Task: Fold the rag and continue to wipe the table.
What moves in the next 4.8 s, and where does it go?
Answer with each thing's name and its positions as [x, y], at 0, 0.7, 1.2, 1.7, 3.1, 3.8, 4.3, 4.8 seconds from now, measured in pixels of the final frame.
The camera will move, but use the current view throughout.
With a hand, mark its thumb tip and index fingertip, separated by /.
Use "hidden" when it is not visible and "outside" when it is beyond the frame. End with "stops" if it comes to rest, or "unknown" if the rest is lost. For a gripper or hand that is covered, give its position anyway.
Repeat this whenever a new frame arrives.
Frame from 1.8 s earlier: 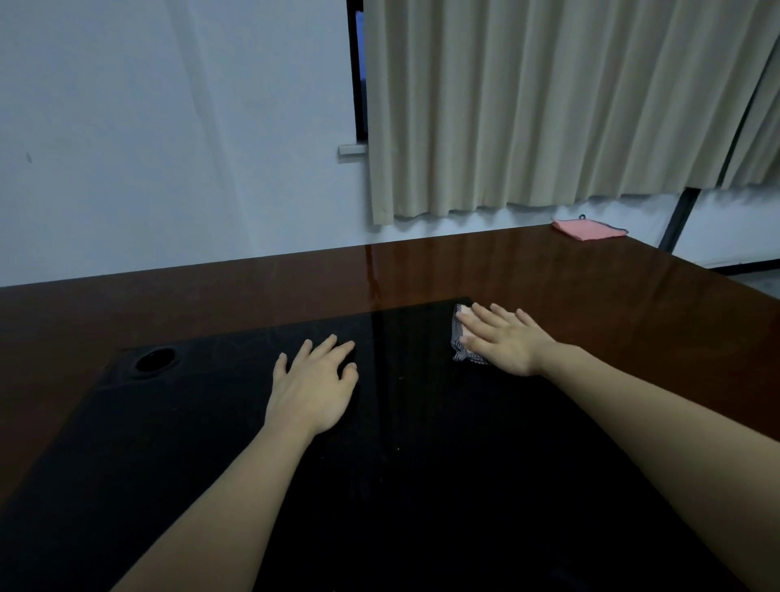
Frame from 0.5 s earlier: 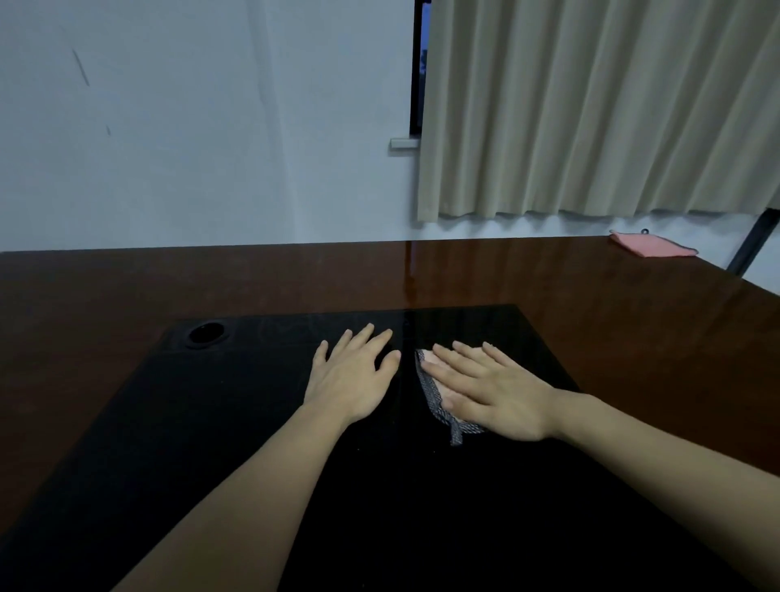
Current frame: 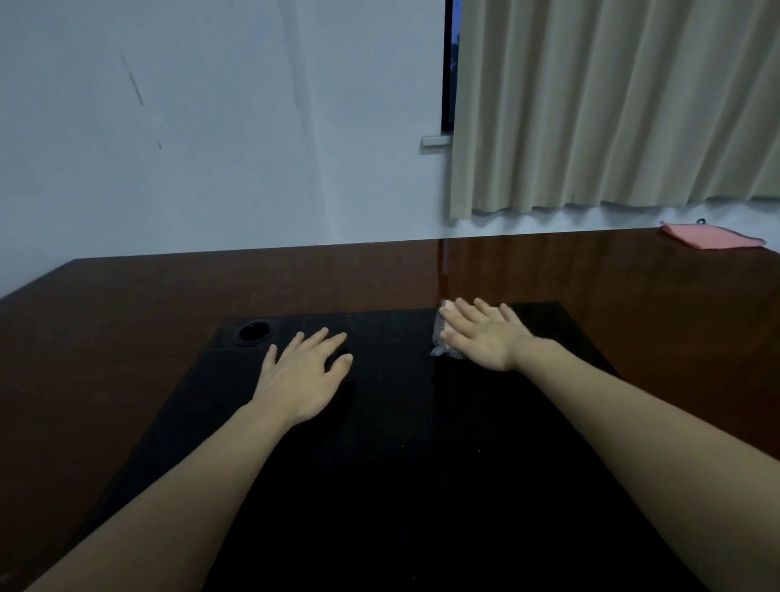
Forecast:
folded pale pink rag with dark trim: [461, 330] [455, 326] [414, 403] [385, 350] [330, 333] [320, 320] [306, 403] [266, 372]
left hand: [348, 351]/[344, 329] [340, 362]/[336, 336] [340, 363]/[336, 336] [338, 357]/[337, 331] [251, 370]/[252, 344] [251, 371]/[252, 344] [221, 372]/[224, 346] [138, 404]/[146, 378]
right hand: [442, 332]/[442, 305] [437, 328]/[437, 303] [399, 417]/[378, 374] [364, 359]/[361, 325] [309, 339]/[309, 312] [302, 325]/[304, 301] [286, 414]/[275, 375] [241, 379]/[246, 343]

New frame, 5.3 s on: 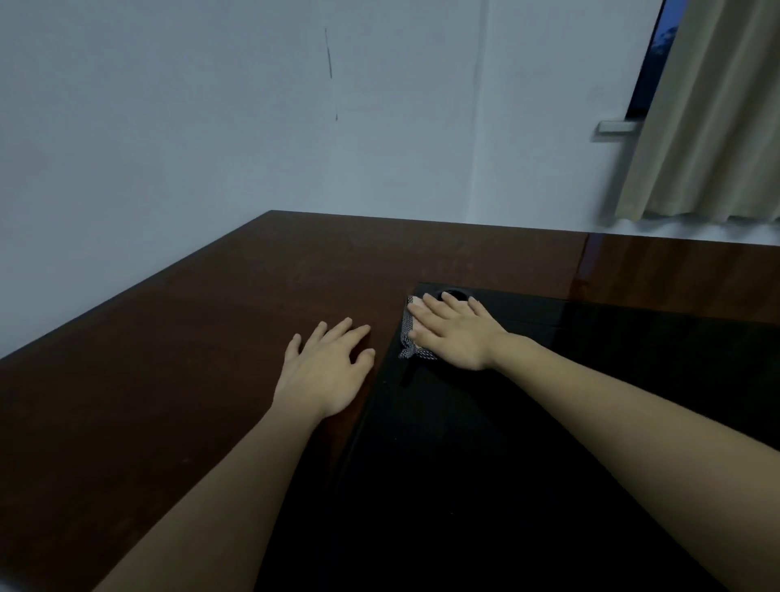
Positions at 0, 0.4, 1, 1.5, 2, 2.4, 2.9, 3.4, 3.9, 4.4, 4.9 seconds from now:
folded pale pink rag with dark trim: [433, 327] [441, 380] [434, 350] [427, 351] [364, 345] [356, 310] [334, 313] [354, 352] [364, 376] [344, 349] [295, 319]
left hand: [371, 344]/[368, 320] [372, 344]/[368, 320] [390, 330]/[388, 304] [467, 353]/[453, 313] [403, 345]/[390, 310] [396, 305]/[379, 280] [369, 311]/[362, 285] [390, 355]/[388, 316] [403, 385]/[400, 337] [384, 348]/[376, 312] [330, 317]/[324, 289]
right hand: [411, 330]/[410, 301] [423, 388]/[404, 346] [441, 340]/[432, 305] [499, 347]/[493, 314] [433, 323]/[435, 299] [436, 323]/[435, 300] [438, 323]/[436, 299] [439, 321]/[438, 299] [438, 323]/[437, 299] [436, 323]/[435, 300] [377, 310]/[380, 289]

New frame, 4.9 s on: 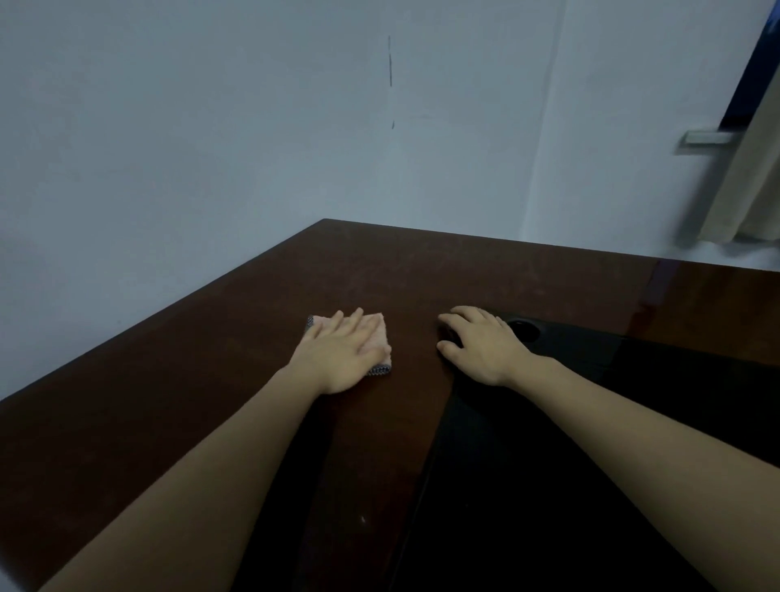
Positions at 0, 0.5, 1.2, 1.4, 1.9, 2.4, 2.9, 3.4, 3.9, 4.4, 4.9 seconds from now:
folded pale pink rag with dark trim: [349, 343] [335, 313] [328, 308] [349, 305] [296, 334] [271, 383] [318, 400] [274, 350] [281, 330] [316, 347] [328, 328]
left hand: [386, 344]/[379, 312] [368, 311]/[362, 287] [366, 307]/[355, 284] [383, 304]/[374, 281] [333, 333]/[325, 305] [308, 388]/[317, 344] [357, 410]/[361, 358] [314, 347]/[308, 316] [316, 328]/[312, 300] [339, 354]/[354, 318] [355, 331]/[363, 301]
right hand: [437, 340]/[439, 315] [440, 339]/[441, 316] [439, 338]/[440, 315] [436, 338]/[440, 317] [431, 343]/[440, 315] [395, 353]/[405, 321] [387, 359]/[394, 330] stops

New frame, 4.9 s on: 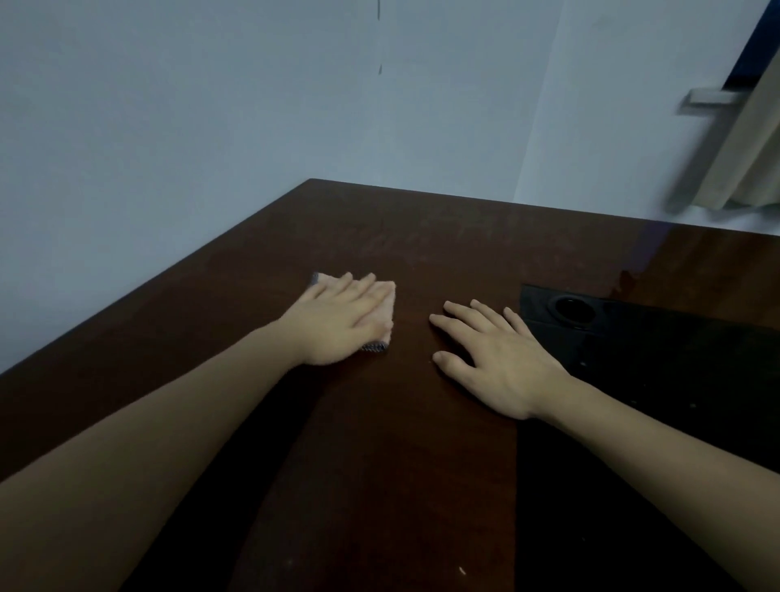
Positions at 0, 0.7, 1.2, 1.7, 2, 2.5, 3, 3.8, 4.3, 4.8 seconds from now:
folded pale pink rag with dark trim: [351, 312] [336, 356] [276, 356] [362, 385] [386, 382] [237, 349] [234, 390] [222, 311] [248, 299] [256, 321]
left hand: [387, 316]/[389, 280] [381, 359]/[379, 311] [327, 352]/[312, 310] [418, 390]/[404, 333] [442, 389]/[427, 332] [289, 343]/[276, 303] [279, 400]/[285, 338] [260, 310]/[262, 275] [280, 299]/[284, 265] [288, 324]/[296, 284]
right hand: [432, 349]/[428, 312] [433, 349]/[429, 312] [435, 349]/[432, 313] [440, 347]/[435, 313] [448, 338]/[440, 315] [441, 344]/[437, 317] [344, 326]/[345, 300] stops

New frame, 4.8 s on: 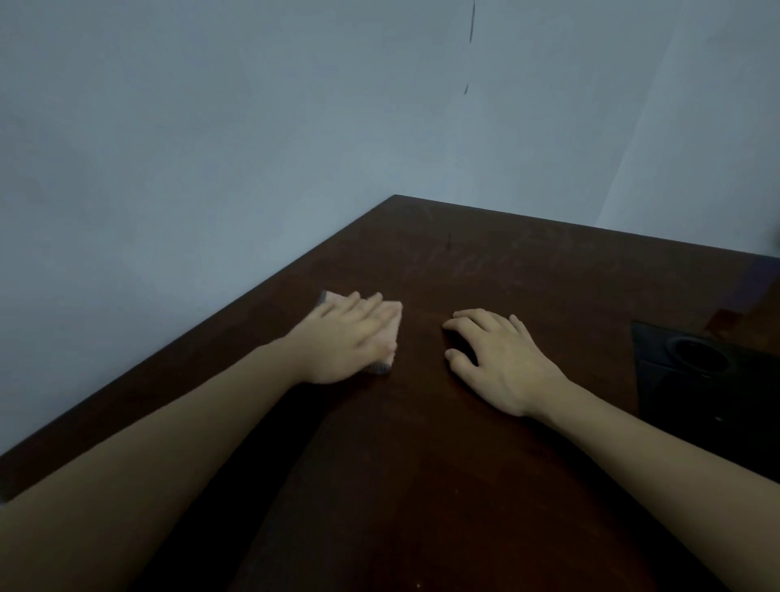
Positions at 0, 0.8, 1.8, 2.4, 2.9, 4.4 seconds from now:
folded pale pink rag with dark trim: [357, 332] [323, 372] [251, 359] [271, 414] [280, 367] [382, 433]
left hand: [388, 339]/[395, 299] [355, 383]/[369, 334] [293, 365]/[298, 318] [307, 428]/[326, 368] [325, 370]/[325, 325] [429, 452]/[435, 381]

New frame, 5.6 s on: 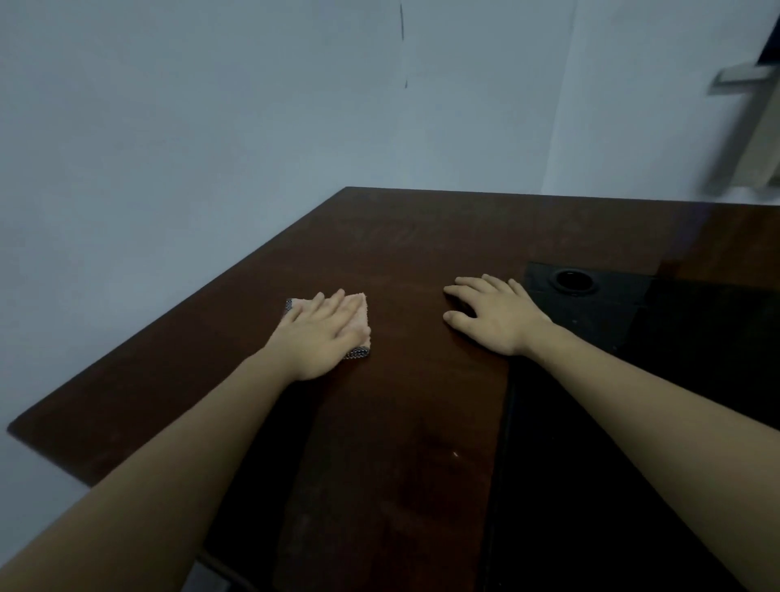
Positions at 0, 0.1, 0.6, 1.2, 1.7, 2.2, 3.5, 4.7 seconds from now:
folded pale pink rag with dark trim: [327, 326] [344, 324] [348, 384] [395, 406] [373, 352] [377, 363] [463, 419] [551, 394]
left hand: [367, 325]/[361, 293] [383, 324]/[378, 292] [383, 399]/[393, 342] [434, 428]/[443, 361] [416, 355]/[412, 312] [424, 368]/[417, 321] [508, 446]/[512, 373] [619, 412]/[600, 350]
right hand: [443, 309]/[444, 285] [443, 311]/[444, 286] [443, 312]/[444, 286] [444, 312]/[445, 286] [444, 312]/[445, 286] [444, 311]/[445, 288] [570, 314]/[563, 293] [569, 315]/[562, 293]

